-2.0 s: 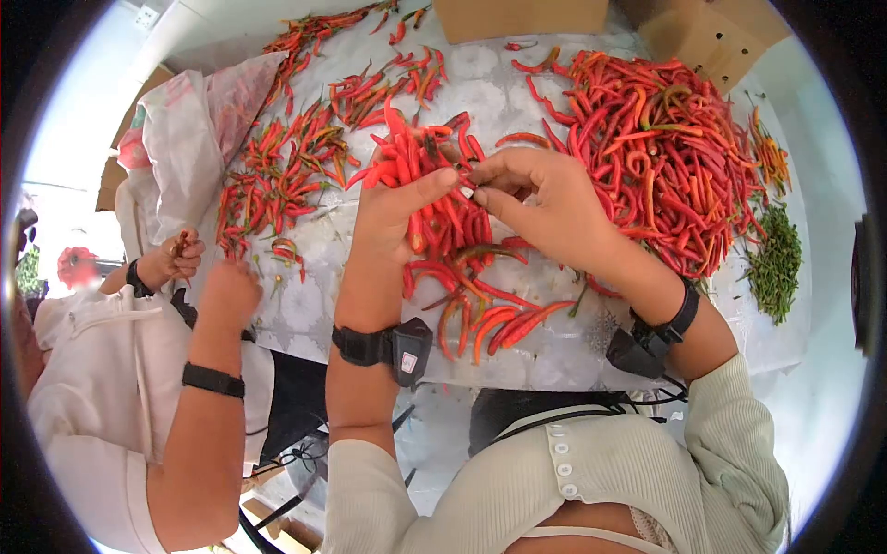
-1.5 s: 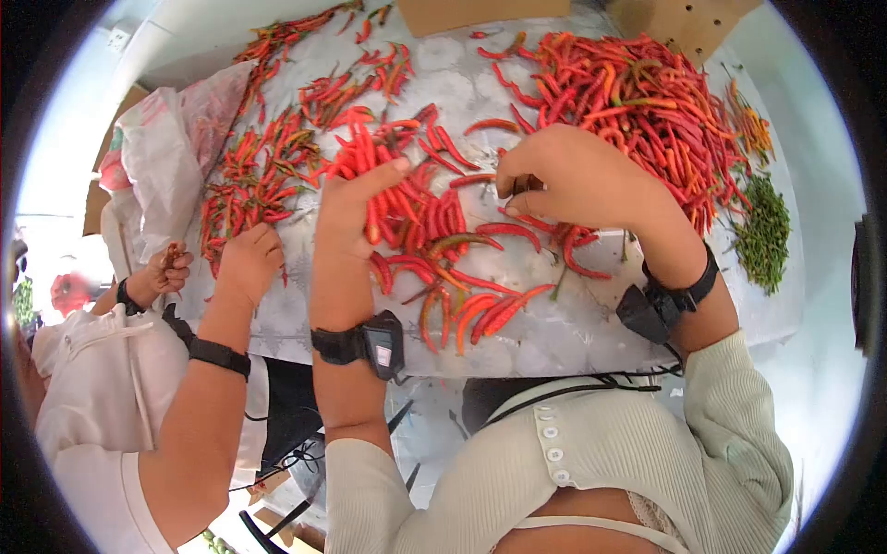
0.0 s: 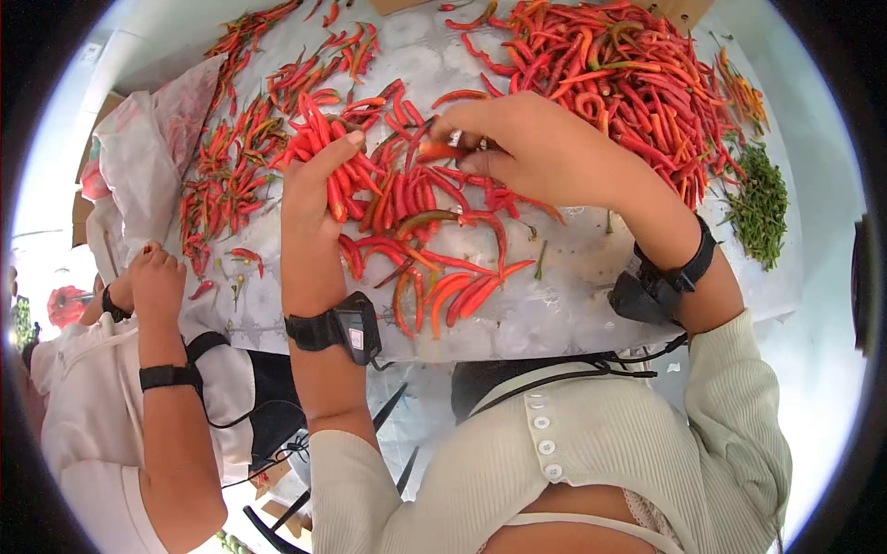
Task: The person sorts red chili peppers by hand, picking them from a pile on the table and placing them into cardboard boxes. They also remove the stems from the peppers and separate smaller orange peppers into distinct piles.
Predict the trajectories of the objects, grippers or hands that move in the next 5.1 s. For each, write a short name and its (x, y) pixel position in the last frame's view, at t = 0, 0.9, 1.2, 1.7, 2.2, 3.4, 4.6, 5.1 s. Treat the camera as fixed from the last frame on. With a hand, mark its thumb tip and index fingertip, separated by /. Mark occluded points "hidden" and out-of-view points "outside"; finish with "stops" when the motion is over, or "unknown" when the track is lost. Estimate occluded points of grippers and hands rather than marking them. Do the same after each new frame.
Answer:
bunch of red chili peppers: (326, 152) (347, 153) (376, 149) (344, 147) (362, 151) (336, 151) (304, 133) hidden
red chili pepper: (441, 151) (459, 133) (433, 129) hidden hidden hidden hidden hidden
left hand: (356, 136)/(344, 126) (377, 144)/(365, 113) (419, 156)/(390, 119) (371, 151)/(357, 113) (400, 158)/(373, 110) (363, 151)/(353, 131) (327, 111)/(317, 88) unknown
right hand: (472, 166)/(450, 141) (459, 147)/(466, 149) (429, 145)/(439, 138) (498, 223)/(496, 201) (453, 162)/(456, 158) (521, 107)/(524, 93) (499, 140)/(500, 118) (532, 159)/(535, 145)

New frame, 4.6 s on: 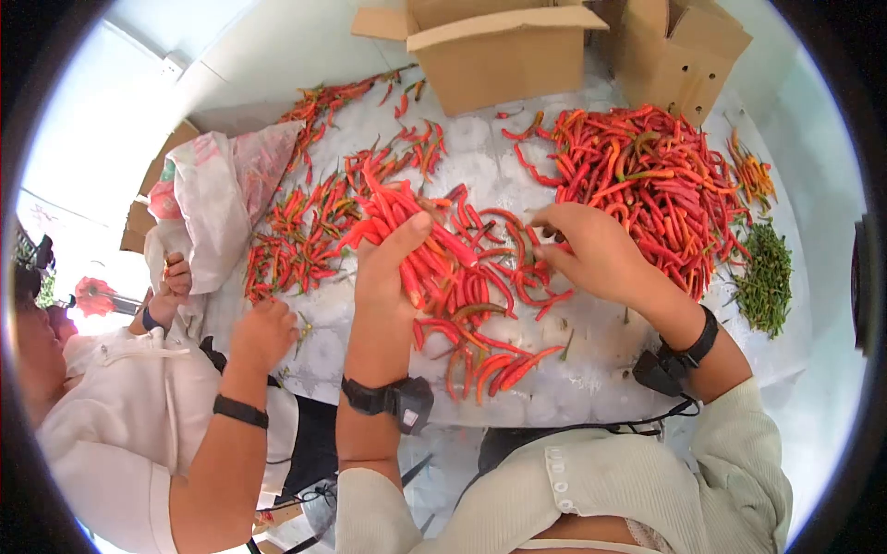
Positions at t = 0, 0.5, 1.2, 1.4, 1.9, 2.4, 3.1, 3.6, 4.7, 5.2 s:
bunch of red chili peppers: (402, 233) outside outside (529, 15) outside outside (593, 23) (594, 114) hidden outside
bright red chili pepper: hidden hidden (574, 66) (574, 76) (655, 84) (662, 90) (672, 89) (648, 128) hidden hidden
left hand: (423, 221)/(412, 197) outside outside (567, 4)/outside outside outside (643, 47)/outside (629, 131)/(607, 98) outside (490, 2)/outside
right hand: (542, 250)/(544, 231) (567, 263)/(569, 250) (595, 94)/(599, 71) (590, 104)/(595, 88) (674, 123)/(656, 105) (686, 127)/(673, 105) (702, 129)/(688, 101) (642, 146)/(631, 122) (629, 192)/(626, 185) (667, 122)/(656, 116)

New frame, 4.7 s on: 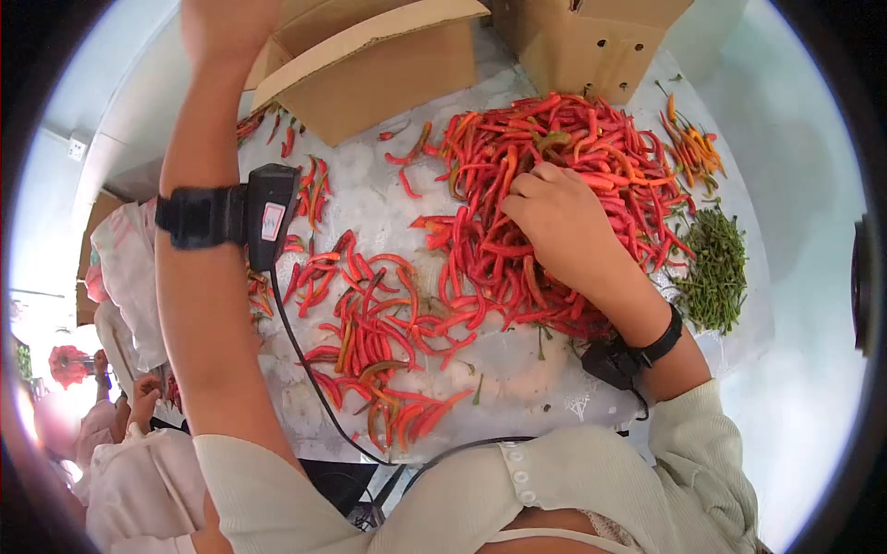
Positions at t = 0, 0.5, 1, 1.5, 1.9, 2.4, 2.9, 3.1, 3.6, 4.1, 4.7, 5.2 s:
large pile of red chili peppers: (554, 205) (554, 205) (554, 205) (554, 205) (554, 205) (554, 205) (540, 215) (548, 203) (533, 200) (523, 209) (469, 213) (388, 202)
small pile of loose red chili peppers: (377, 346) (377, 346) (377, 346) (377, 346) (377, 346) (374, 328) (365, 349) (368, 331) (358, 286) (372, 336) (372, 336) hidden
long orange-red chili pepper: hidden (551, 157) (594, 129) hidden hidden hidden hidden hidden hidden hidden hidden hidden
left hand: outside (353, 9)/outside (348, 6)/outside (304, 312)/(280, 279) (381, 438)/(325, 387) (365, 383)/(344, 355) (420, 444)/(358, 366) (435, 428)/(386, 368) (380, 331)/(362, 280) (600, 382)/(624, 331) (548, 350)/(553, 308) (375, 343)/(358, 316)
right hand: (525, 223)/(521, 215) (563, 140)/(549, 129) (609, 120)/(604, 105) (514, 256)/(508, 236) (462, 377)/(437, 352) (414, 323)/(418, 313) (562, 303)/(581, 223) (575, 283)/(610, 200) (462, 311)/(475, 229) (636, 123)/(646, 115) (545, 171)/(569, 147) (393, 229)/(422, 182)

